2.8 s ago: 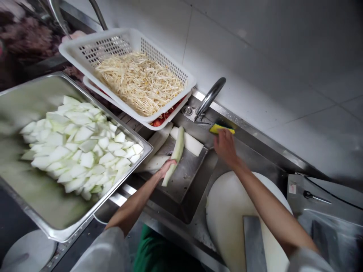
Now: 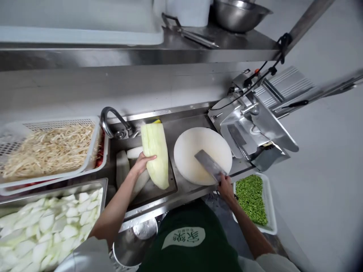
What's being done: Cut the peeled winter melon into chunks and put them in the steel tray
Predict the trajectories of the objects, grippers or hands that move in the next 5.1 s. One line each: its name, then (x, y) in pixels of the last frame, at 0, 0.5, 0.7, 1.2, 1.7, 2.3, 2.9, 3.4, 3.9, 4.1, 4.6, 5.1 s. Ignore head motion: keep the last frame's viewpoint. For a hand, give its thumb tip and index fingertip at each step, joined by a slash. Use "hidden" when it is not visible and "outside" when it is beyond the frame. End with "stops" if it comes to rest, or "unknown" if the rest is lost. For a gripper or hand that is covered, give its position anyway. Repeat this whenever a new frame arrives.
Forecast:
steel cleaver with black handle: (209, 165) (230, 156) (232, 153) (206, 146) (197, 148) (192, 146) (199, 149) (200, 151) (203, 151) (197, 159) (201, 160) (219, 170)
long peeled winter melon slab: (156, 154) (201, 154) (214, 154) (206, 158) (204, 157) (207, 153) (208, 152) (208, 152) (208, 152) (204, 160) (202, 168) (201, 165)
right hand: (221, 185)/(218, 176) (243, 169)/(240, 169) (246, 168)/(245, 170) (223, 149)/(224, 148) (212, 145)/(214, 146) (207, 144)/(208, 145) (209, 149)/(209, 150) (208, 153)/(209, 154) (214, 155)/(215, 153) (214, 164)/(215, 163) (219, 167)/(221, 166) (246, 178)/(249, 178)

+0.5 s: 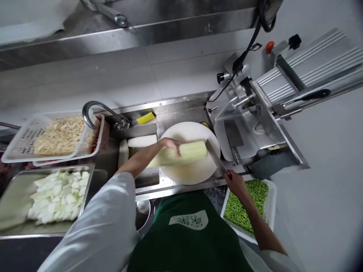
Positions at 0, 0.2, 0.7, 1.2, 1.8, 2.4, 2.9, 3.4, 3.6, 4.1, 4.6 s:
steel cleaver with black handle: (216, 157) (219, 154) (182, 145) (171, 145) (166, 143) (177, 146) (180, 148) (181, 148) (175, 156) (176, 158) (201, 170)
long peeled winter melon slab: (168, 153) (186, 154) (182, 157) (179, 155) (174, 153) (178, 152) (178, 152) (178, 152) (172, 159) (174, 166) (174, 164)
right hand: (225, 174)/(224, 174) (230, 173)/(230, 175) (200, 149)/(203, 148) (187, 144)/(192, 144) (182, 142)/(185, 144) (188, 147)/(190, 148) (188, 151)/(192, 151) (194, 154)/(199, 151) (191, 164)/(195, 163) (193, 169)/(198, 167) (222, 185)/(227, 185)

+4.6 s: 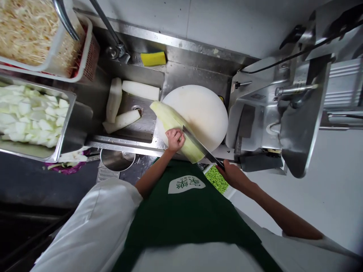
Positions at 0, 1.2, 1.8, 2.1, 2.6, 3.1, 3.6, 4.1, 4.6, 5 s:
steel cleaver with black handle: (200, 146) (213, 139) (219, 126) (214, 122) (216, 131) (208, 110) (212, 124) (211, 116) (205, 113) (206, 113)
long peeled winter melon slab: (178, 131) (186, 136) (183, 130) (182, 129) (181, 129) (177, 129) (175, 130) (173, 129) stops
left hand: (183, 135)/(183, 135) (177, 143)/(183, 129) (178, 139)/(181, 117) (187, 137)/(186, 117) (204, 124)/(207, 122) (205, 123)/(207, 122) (205, 123)/(205, 124) (204, 123)/(203, 125) (203, 124)/(203, 125) (201, 124)/(201, 124)
right hand: (217, 167)/(221, 169) (225, 165)/(226, 167) (217, 146)/(217, 145) (217, 142)/(216, 139) (221, 152)/(220, 150) (215, 136)/(212, 132) (219, 144)/(218, 140) (215, 134)/(215, 134) (209, 134)/(209, 131) (208, 139)/(211, 140)

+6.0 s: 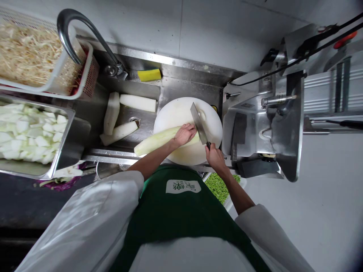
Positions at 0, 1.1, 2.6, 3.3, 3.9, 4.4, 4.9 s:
steel cleaver with black handle: (199, 125) (198, 131) (195, 135) (195, 135) (190, 123) (184, 119) (192, 137)
left hand: (196, 133)/(195, 134) (194, 134)/(193, 135) (190, 134)/(190, 135) (189, 134)/(188, 135) stops
right hand: (205, 148)/(209, 149) (204, 154)/(208, 156) (204, 158)/(207, 160) (203, 159)/(207, 160) (197, 147)/(200, 148) (192, 146)/(195, 147) (199, 159)/(203, 162)

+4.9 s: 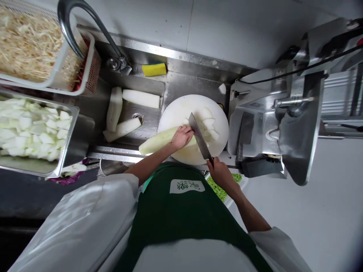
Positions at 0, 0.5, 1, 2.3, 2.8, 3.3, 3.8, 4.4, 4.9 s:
steel cleaver with black handle: (199, 137) (187, 135) (191, 125) (194, 130) (188, 121) (189, 126) (191, 133) (189, 126) (181, 122)
long peeled winter melon slab: (167, 141) (164, 147) (164, 147) (169, 142) (167, 143) (167, 142) (166, 143) stops
left hand: (194, 134)/(194, 134) (175, 154)/(174, 133) (175, 155)/(176, 132) (191, 134)/(191, 134) (190, 135)/(190, 135) (190, 135)/(190, 135) (188, 136)/(188, 136) (186, 136)/(186, 136) (185, 137)/(186, 137)
right hand: (207, 160)/(210, 162) (196, 159)/(198, 161) (199, 147)/(202, 149) (205, 154)/(209, 155) (197, 144)/(200, 145) (197, 150)/(200, 151) (202, 156)/(206, 158) (199, 151)/(203, 152) (190, 144)/(193, 146)

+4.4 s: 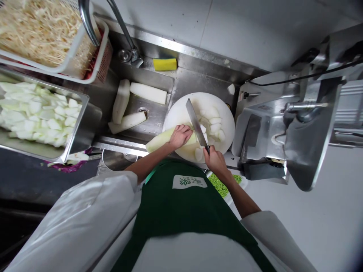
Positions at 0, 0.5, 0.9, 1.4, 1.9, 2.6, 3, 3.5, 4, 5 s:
steel cleaver with black handle: (196, 123) (188, 119) (194, 130) (190, 123) (186, 121) (198, 123) (201, 130) (195, 118) (195, 123) (189, 116)
right hand: (204, 149)/(208, 151) (196, 142)/(198, 144) (203, 154)/(206, 157) (198, 148)/(201, 150) (193, 147)/(196, 149) (206, 148)/(209, 149) (212, 155)/(216, 157) (204, 140)/(206, 142) (203, 146)/(207, 148) (196, 137)/(199, 140)

